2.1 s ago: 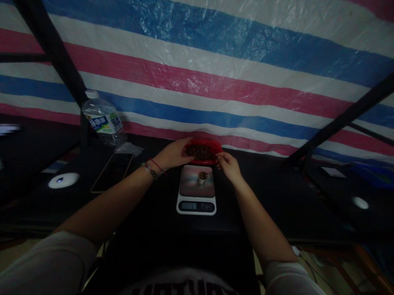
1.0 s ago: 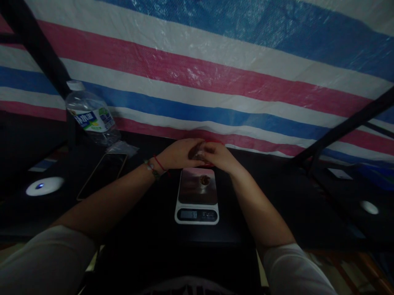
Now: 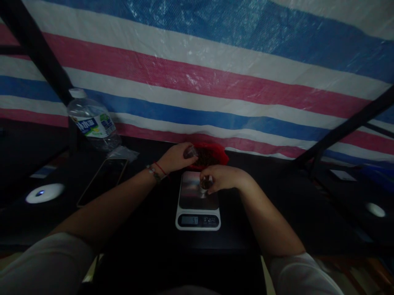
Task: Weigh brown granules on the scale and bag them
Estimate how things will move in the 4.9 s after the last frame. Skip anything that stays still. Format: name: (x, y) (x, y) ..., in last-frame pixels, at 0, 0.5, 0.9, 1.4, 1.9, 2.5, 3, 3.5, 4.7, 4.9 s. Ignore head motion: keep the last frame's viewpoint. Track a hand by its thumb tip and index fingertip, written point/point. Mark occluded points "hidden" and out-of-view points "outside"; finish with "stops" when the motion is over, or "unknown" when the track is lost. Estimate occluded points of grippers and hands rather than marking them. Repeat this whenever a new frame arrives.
small clear plastic cup: (207, 182) (211, 157) (210, 153) (207, 154) (210, 160) (199, 181) stops
small clear plastic container: (190, 152) (192, 156) (196, 157) (199, 156) (185, 143) (183, 140) (186, 141) (187, 144) (189, 166) (191, 169)
left hand: (197, 158)/(196, 149) (198, 162)/(197, 155) (202, 166)/(203, 153) (204, 166)/(204, 153) (191, 145)/(189, 140) (188, 141)/(187, 138) (192, 141)/(191, 143) (193, 143)/(193, 148) (191, 182)/(194, 169) (193, 185)/(196, 170)
right hand: (209, 194)/(202, 187) (212, 165)/(204, 159) (211, 160)/(204, 148) (210, 159)/(201, 142) (211, 165)/(205, 158) (205, 173)/(200, 163) (193, 162)/(189, 156) (196, 154)/(193, 154) (199, 178)/(196, 182) (198, 179)/(196, 183)

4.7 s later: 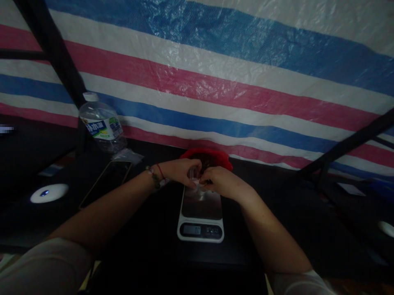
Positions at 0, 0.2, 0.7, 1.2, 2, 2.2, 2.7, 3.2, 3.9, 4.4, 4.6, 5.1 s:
small clear plastic container: (194, 173) (196, 175) (195, 174) (195, 169) (196, 165) (196, 165) (191, 164) (184, 171) stops
left hand: (196, 189)/(199, 175) (197, 192)/(200, 177) (197, 191)/(199, 176) (200, 184)/(201, 174) (203, 177)/(208, 161) (203, 176)/(208, 161) (198, 175)/(203, 159) (193, 180)/(193, 162) (191, 179)/(192, 162) (194, 182)/(191, 167) (190, 178)/(188, 172) (189, 177)/(187, 173)
right hand: (204, 186)/(200, 190) (203, 187)/(200, 191) (201, 184)/(198, 186) (224, 184)/(220, 185) (207, 195)/(201, 195) (205, 206)/(203, 206) (209, 205)/(204, 202) (206, 190)/(202, 185) (204, 194)/(201, 184) (208, 179)/(204, 169) (196, 167)/(190, 162) (196, 163)/(192, 163)

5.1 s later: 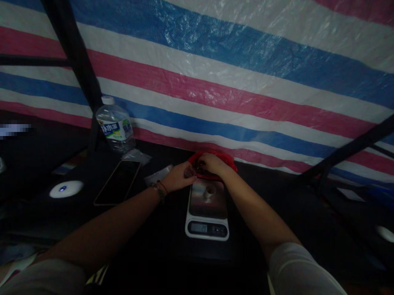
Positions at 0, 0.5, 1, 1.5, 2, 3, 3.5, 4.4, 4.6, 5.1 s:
small clear plastic container: (189, 172) (188, 170) (188, 170) (188, 170) (188, 170) (188, 171) (188, 171) (194, 179) (193, 178) (198, 184)
left hand: (195, 178)/(194, 174) (195, 175)/(192, 172) (195, 175)/(192, 172) (195, 175)/(193, 172) (195, 175)/(193, 172) (195, 175)/(193, 172) (195, 176)/(193, 172) (199, 184)/(197, 181) (201, 182)/(199, 179) (208, 188)/(206, 185)
right hand: (202, 164)/(197, 164) (204, 169)/(201, 159) (208, 169)/(204, 167) (212, 172)/(208, 168) (214, 170)/(209, 168) (212, 191)/(206, 192) (212, 189)/(203, 188) (223, 200)/(219, 202) (220, 209)/(216, 208) (216, 188)/(212, 187)

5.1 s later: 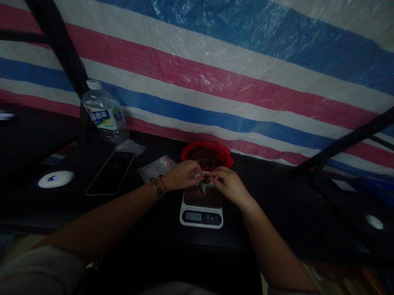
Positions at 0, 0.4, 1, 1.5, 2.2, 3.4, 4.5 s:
small clear plastic cup: (205, 182) (205, 182) (205, 182) (205, 182) (205, 181) (213, 160) (205, 179)
small clear plastic container: (193, 175) (191, 175) hidden hidden hidden (186, 163) (186, 164)
left hand: (202, 178)/(201, 175) (201, 178)/(200, 175) (201, 193)/(197, 192) (201, 192)/(198, 192) (198, 193)/(197, 190) (193, 169)/(190, 159) (195, 171)/(192, 167)
right hand: (211, 178)/(207, 178) (214, 173)/(208, 173) (213, 173)/(209, 174) (217, 174)/(213, 176) (207, 185)/(207, 172) (209, 162)/(210, 155) (204, 187)/(203, 176)

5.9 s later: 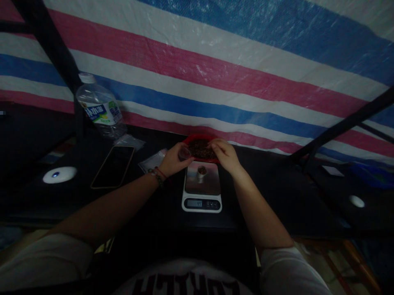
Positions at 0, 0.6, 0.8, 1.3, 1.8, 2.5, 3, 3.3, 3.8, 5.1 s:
small clear plastic cup: (202, 172) (202, 172) (202, 172) (202, 172) (202, 172) (202, 172) (202, 172) (202, 172) (200, 171) (212, 150)
small clear plastic container: (184, 153) (186, 155) (186, 156) (183, 152) (176, 149) stops
left hand: (193, 159)/(189, 149) (194, 161)/(192, 150) (195, 160)/(192, 151) (191, 156)/(188, 149) (184, 149)/(182, 145) (186, 150)/(184, 149) stops
right hand: (212, 144)/(207, 150) (207, 167)/(204, 166) (205, 170)/(202, 170) (214, 151)/(211, 148) (202, 168)/(202, 167) (217, 152)/(214, 155) (212, 155)/(211, 159) (202, 172)/(200, 173) (200, 172)/(199, 173) (207, 153)/(210, 142)

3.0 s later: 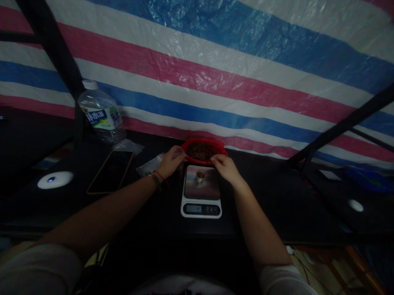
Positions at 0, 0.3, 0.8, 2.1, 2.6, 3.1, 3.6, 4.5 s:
small clear plastic cup: (200, 176) (200, 176) (200, 175) (211, 154) (210, 156) (212, 155) (212, 156) (204, 162)
right hand: (211, 159)/(210, 163) (201, 176)/(200, 177) (199, 176)/(198, 177) (206, 158)/(209, 147) (205, 159)/(207, 149) (207, 158)/(209, 151) (207, 157)/(210, 151) (204, 168)/(204, 154)

